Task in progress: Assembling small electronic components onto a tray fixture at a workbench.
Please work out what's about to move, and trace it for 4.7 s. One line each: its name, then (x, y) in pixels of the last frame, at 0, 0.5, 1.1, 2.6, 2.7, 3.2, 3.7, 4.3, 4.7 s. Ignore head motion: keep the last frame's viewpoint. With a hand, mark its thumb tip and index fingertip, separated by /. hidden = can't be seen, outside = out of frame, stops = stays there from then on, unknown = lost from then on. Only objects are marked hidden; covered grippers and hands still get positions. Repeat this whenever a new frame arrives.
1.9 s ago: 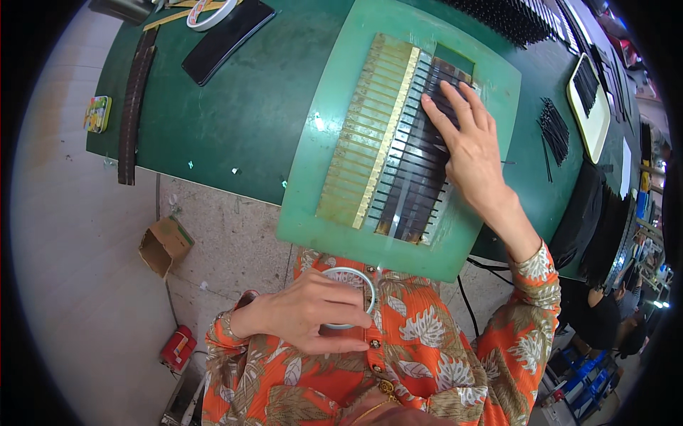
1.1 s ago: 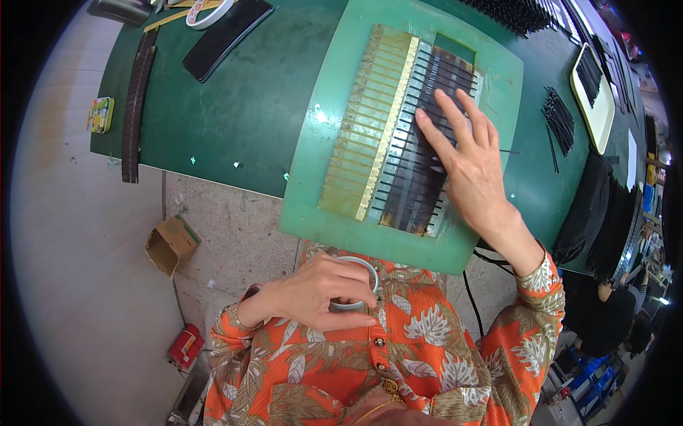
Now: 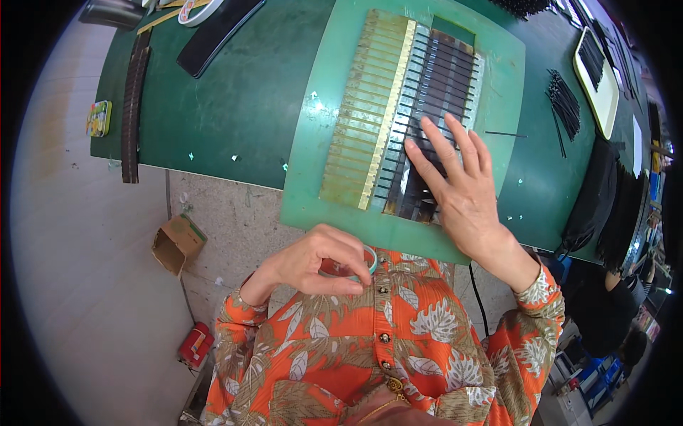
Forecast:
thin teal tape roll: (350, 263) (350, 262) (349, 260) (350, 270) (352, 268) (348, 267) (385, 268) (348, 273) (374, 314)
black thread snips: hidden hidden hidden hidden (414, 183) (397, 197) (465, 212) (492, 90) (495, 41)
right hand: (447, 179)/(415, 138) (438, 197)/(409, 158) (427, 220)/(401, 184) (435, 183)/(440, 154) (428, 202)/(428, 174) (413, 224)/(397, 202) (431, 225)/(431, 213) (500, 103)/(502, 100) (472, 48)/(475, 49)

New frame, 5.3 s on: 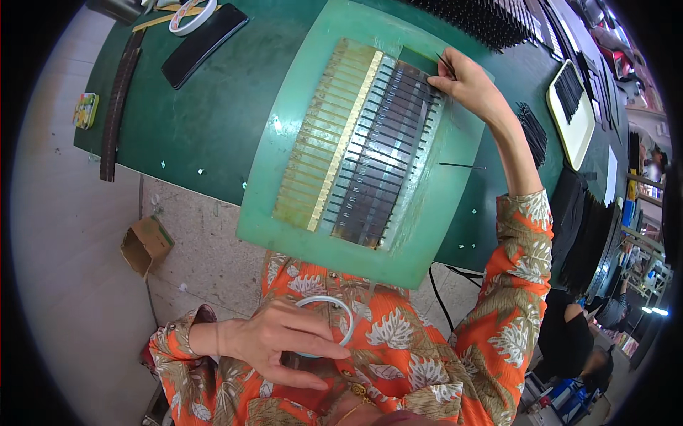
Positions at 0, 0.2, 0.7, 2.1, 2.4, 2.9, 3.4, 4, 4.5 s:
thin teal tape roll: (321, 326) (321, 325) (325, 322) (325, 314) (326, 306) (322, 296) (325, 285) stops
left hand: (324, 381)/(347, 353) (324, 382)/(350, 353) (324, 381)/(353, 351) (330, 366)/(358, 340) (333, 356)/(358, 332) (332, 324)/(346, 315) (329, 305)/(345, 297) (326, 306)/(345, 296) (329, 301)/(350, 289)
right hand: (434, 75)/(443, 76) (437, 79)/(443, 76) (453, 121)/(427, 85) (451, 158)/(424, 115) (444, 163)/(421, 124) (438, 182)/(413, 141) (436, 197)/(407, 157) (422, 219)/(397, 183) (411, 234)/(393, 199)

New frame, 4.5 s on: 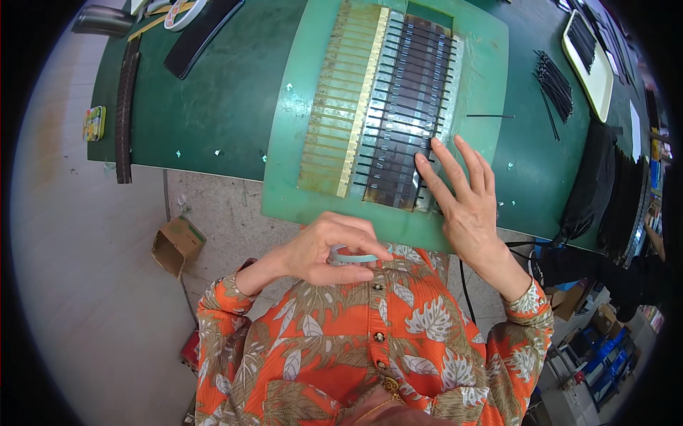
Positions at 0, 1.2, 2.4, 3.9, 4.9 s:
thin teal tape roll: (357, 253) (361, 241) (368, 254) (248, 88) (248, 87)
black thread snips: hidden hidden (428, 212) hidden (530, 138)
brown strip with taped black pins: (409, 110) (409, 110) (409, 110) (409, 110) (409, 96)
left hand: (366, 274)/(387, 258) (363, 221)/(383, 219) (370, 211)/(387, 218) (244, 117)/(253, 110) (425, 12)/(408, 8)
right hand: (446, 195)/(422, 158) (433, 225)/(411, 191) (431, 208)/(432, 185) (476, 155)/(440, 114) (523, 147)/(530, 127)

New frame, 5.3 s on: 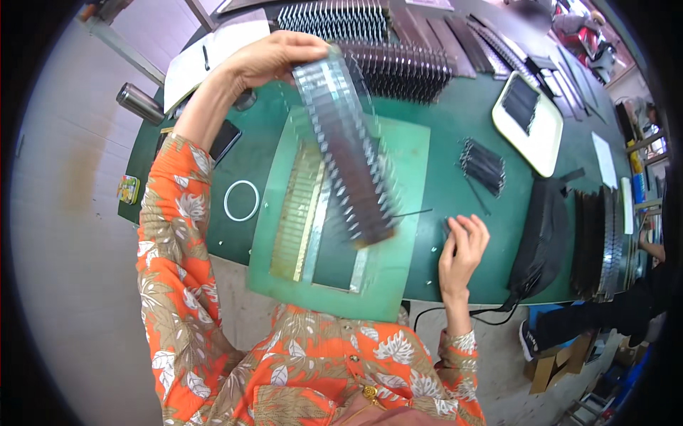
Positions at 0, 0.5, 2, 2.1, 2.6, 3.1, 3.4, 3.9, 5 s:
black thread snips: (446, 228) hidden (454, 243) stops
brown strip with taped black pins: (345, 149) (385, 50) stops
brown strip with pale center line: (154, 190) (154, 190) (154, 190) (154, 190) (148, 183) (331, 237) (360, 212) (346, 212) (346, 212)
left hand: (328, 55)/(334, 60) (328, 26)/(330, 30) (178, 172)/(162, 169) (171, 197)/(156, 192) (156, 212)/(148, 202) (310, 235)/(342, 230) (322, 263)/(310, 224) (330, 278)/(328, 249) (331, 268)/(339, 246)
right hand: (456, 233)/(454, 221) (453, 235)/(450, 226) (490, 97)/(490, 88) (485, 125)/(486, 112) (365, 237)/(362, 206) (351, 215)/(368, 182) (373, 193)/(387, 166) (413, 216)/(411, 203) (477, 183)/(477, 170)

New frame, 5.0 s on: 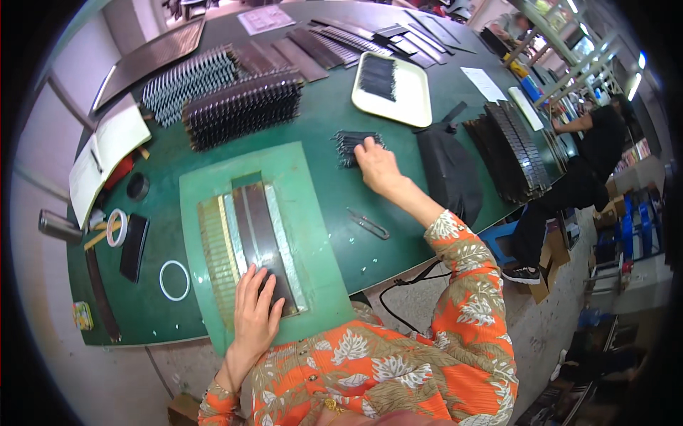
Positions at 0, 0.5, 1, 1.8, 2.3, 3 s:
bunch of black pins: (357, 147) (362, 147) (364, 149) (267, 251) (297, 243) (312, 252)
left hand: (278, 301)/(273, 278) (279, 294)/(274, 272) (292, 295)/(287, 274) (275, 271)/(277, 265) (290, 270)/(282, 248) (272, 237)/(282, 233)
right hand: (370, 165)/(364, 154) (369, 167)/(368, 163) (372, 154)/(372, 150) (261, 258)/(262, 263) (287, 230)/(288, 242) (293, 242)/(303, 256)

